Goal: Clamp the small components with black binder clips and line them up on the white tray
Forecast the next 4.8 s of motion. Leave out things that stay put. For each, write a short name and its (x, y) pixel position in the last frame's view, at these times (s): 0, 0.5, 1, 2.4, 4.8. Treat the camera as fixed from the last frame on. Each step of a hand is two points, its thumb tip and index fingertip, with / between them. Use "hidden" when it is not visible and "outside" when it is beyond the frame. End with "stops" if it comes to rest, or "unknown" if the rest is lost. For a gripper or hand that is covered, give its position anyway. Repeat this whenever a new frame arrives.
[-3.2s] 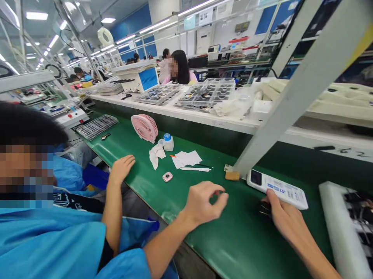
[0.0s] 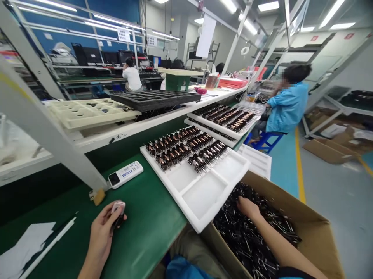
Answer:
small pink component: (118, 207) (129, 197) (111, 201) (185, 164) hidden
black binder clip: (119, 220) (126, 208) (110, 213) (181, 159) hidden
black binder clip: hidden (236, 159) (120, 186) (193, 168) hidden
left hand: (122, 207)/(121, 200) (131, 200)/(129, 192) (116, 200)/(115, 194) (113, 200)/(116, 193) (135, 221)/(137, 203)
right hand: (238, 202)/(237, 205) (239, 158)/(231, 163) (123, 179)/(129, 185) (192, 172)/(193, 167) unknown

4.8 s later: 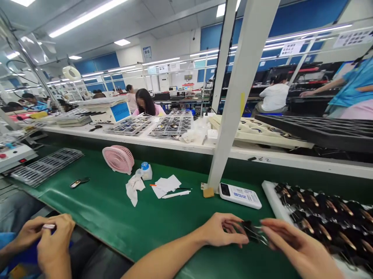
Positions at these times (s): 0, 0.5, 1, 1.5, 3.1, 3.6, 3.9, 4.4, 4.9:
black binder clip: (251, 230) (235, 222) (239, 223) (236, 228) (221, 208) (219, 212) (220, 216) (218, 211) (217, 210)
small pink component: hidden hidden (181, 206) (191, 205) (227, 200) (225, 202) stops
black binder clip: hidden hidden hidden hidden hidden hidden hidden (263, 212) (243, 217)
left hand: (253, 248)/(250, 230) (243, 235)/(235, 231) (208, 225)/(208, 220) (194, 207)/(191, 204) (224, 201)/(226, 197) (228, 206)/(225, 202) (229, 208)/(227, 204) (227, 204)/(226, 200) (227, 206)/(226, 200)

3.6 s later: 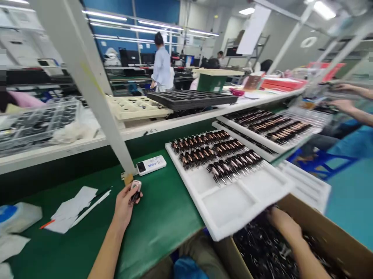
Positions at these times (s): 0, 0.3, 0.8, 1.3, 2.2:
small pink component: (136, 185) (138, 188) (137, 186) (137, 187) (141, 195)
black binder clip: hidden hidden (157, 176) (152, 185) (150, 193)
left hand: (139, 186)/(139, 183) (141, 187)/(142, 183) (139, 185)/(141, 180) (139, 187)/(140, 181) (146, 193)/(149, 186)

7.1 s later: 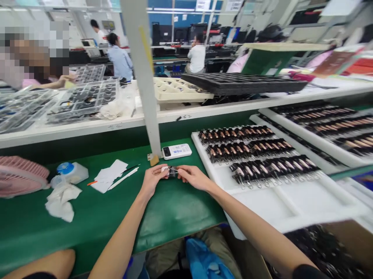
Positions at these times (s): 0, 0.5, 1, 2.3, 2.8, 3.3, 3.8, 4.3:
small pink component: (165, 169) (167, 164) (167, 167) (173, 176) (168, 173) (168, 174) (185, 184) (240, 176)
black binder clip: (173, 171) (165, 173) (165, 175) (168, 182) (164, 181) (163, 176) (177, 183) (233, 170)
black binder clip: hidden hidden hidden (178, 172) (179, 168) (175, 173) (193, 186) (246, 184)
left hand: (169, 170)/(167, 165) (170, 165)/(167, 163) (171, 168)/(167, 165) (176, 179)/(176, 173) (170, 174)/(170, 167) (173, 176)/(174, 168) (174, 175)/(176, 166) (172, 172)/(173, 166)
right hand: (178, 170)/(175, 172) (370, 238)/(361, 234) (314, 235)/(322, 248) (178, 171)/(179, 171) (186, 162)/(185, 171) (181, 167)/(181, 174) (194, 182)/(193, 182) (241, 181)/(245, 183)

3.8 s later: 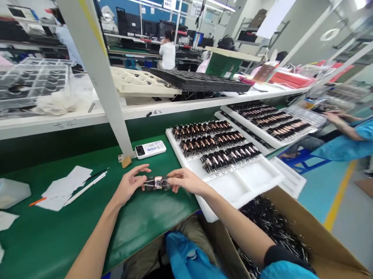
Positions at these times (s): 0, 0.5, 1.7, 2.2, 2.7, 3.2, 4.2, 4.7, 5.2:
small pink component: (158, 183) (208, 168) (204, 165) hidden hidden hidden hidden hidden hidden
black binder clip: (150, 184) (201, 163) (201, 161) hidden hidden hidden hidden hidden hidden
black binder clip: (166, 184) (212, 173) (205, 172) hidden hidden hidden hidden hidden hidden
black binder clip: hidden hidden hidden hidden (159, 168) (144, 172) (140, 176) (141, 179) (142, 179)
left hand: (147, 176)/(149, 166) (144, 173)/(146, 167) (152, 180)/(154, 177) (151, 185)/(153, 181) (149, 184)/(148, 176) (145, 173)/(144, 173) (137, 171)/(140, 171) (137, 178)/(139, 177) (136, 177)/(139, 176)
right hand: (167, 180)/(167, 179) (208, 171)/(212, 173) unknown

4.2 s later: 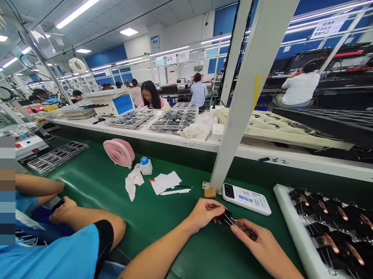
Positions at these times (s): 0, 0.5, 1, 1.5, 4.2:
black binder clip: (226, 218) (229, 224) (230, 225) (227, 222) (233, 225)
left hand: (228, 210)/(227, 212) (228, 220)/(225, 218) (227, 217)/(226, 217) stops
right hand: (230, 224)/(235, 236) (236, 230)/(242, 244) (239, 230)/(245, 244) (239, 228)/(246, 250) (242, 225)/(250, 246)

